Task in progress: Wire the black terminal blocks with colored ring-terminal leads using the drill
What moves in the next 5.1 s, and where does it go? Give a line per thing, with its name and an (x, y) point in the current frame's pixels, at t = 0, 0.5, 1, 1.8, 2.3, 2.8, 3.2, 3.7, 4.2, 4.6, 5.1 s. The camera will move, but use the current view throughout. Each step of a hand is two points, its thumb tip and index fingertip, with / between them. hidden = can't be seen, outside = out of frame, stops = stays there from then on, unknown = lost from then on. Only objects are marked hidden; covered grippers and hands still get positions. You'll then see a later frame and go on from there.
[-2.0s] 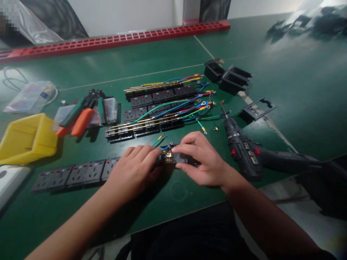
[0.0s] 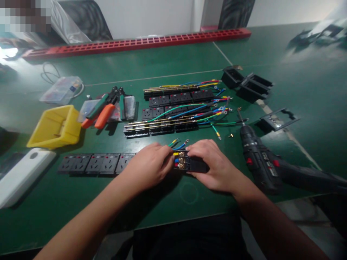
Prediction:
left hand: (173, 158)/(171, 158) (172, 155)/(170, 155) (172, 157)/(171, 156) (171, 154)/(171, 154) (169, 153)/(171, 152) (172, 158)/(171, 158) (171, 155)/(173, 152) (175, 156)/(182, 150) (182, 158)/(181, 156) (181, 155)/(181, 152) (176, 158)/(179, 153)
right hand: (190, 170)/(188, 156) (189, 169)/(182, 154) (188, 170)/(187, 154) (189, 169)/(189, 150) (189, 168)/(192, 149) (189, 171)/(192, 151) (190, 168)/(193, 150) (190, 165)/(192, 150) (192, 167)/(192, 152) stops

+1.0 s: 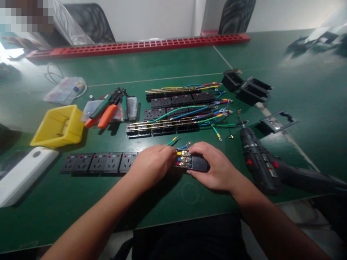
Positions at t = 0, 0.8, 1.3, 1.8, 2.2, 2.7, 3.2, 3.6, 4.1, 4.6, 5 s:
black socket strip with colored leads: (110, 162) (108, 165) (108, 166) (111, 163) (110, 164) (110, 162) (106, 159) (108, 158) (114, 161) stops
left hand: (174, 157)/(172, 156) (173, 154)/(173, 154) (171, 154)/(172, 153) (174, 158)/(173, 158) (173, 155)/(174, 153) (177, 156)/(184, 151) (184, 158)/(183, 156) (183, 155)/(183, 152) (178, 158)/(180, 153) (179, 159)/(184, 156) (184, 163)/(186, 158)
right hand: (190, 170)/(189, 154) (190, 169)/(191, 150) (190, 169)/(193, 150) (191, 171)/(193, 152) (191, 168)/(195, 151) (191, 165)/(194, 150) (193, 167)/(194, 153) (193, 168)/(194, 155) stops

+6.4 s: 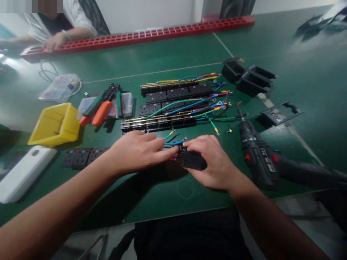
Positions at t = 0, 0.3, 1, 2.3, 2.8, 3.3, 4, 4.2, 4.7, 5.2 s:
left hand: (162, 151)/(175, 149) (160, 150)/(175, 149) (167, 156)/(174, 151) (169, 153)/(169, 151) (169, 149)/(167, 150) (167, 148)/(167, 149) (169, 152)/(175, 143) (169, 153)/(175, 144) (168, 148)/(168, 145) (165, 149)/(166, 147)
right hand: (187, 164)/(187, 151) (187, 164)/(187, 152) (187, 164)/(187, 152) (186, 165)/(186, 151) (185, 166)/(183, 155) (183, 166)/(183, 154) (185, 163)/(182, 146) (185, 165)/(182, 148) (184, 161)/(185, 145) (183, 164)/(185, 145)

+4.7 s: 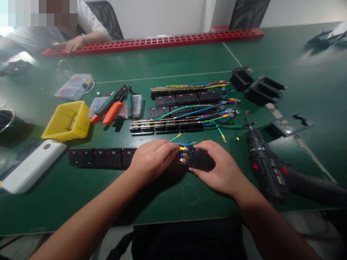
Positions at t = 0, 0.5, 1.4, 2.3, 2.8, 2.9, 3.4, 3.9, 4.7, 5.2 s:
left hand: (175, 152)/(176, 148) (173, 152)/(173, 150) (171, 150)/(172, 149) (170, 158)/(174, 153) (171, 161)/(169, 161) (171, 160)/(169, 161) (171, 159)/(171, 161) (170, 160)/(170, 158) (168, 159)/(167, 158) (169, 160)/(166, 158)

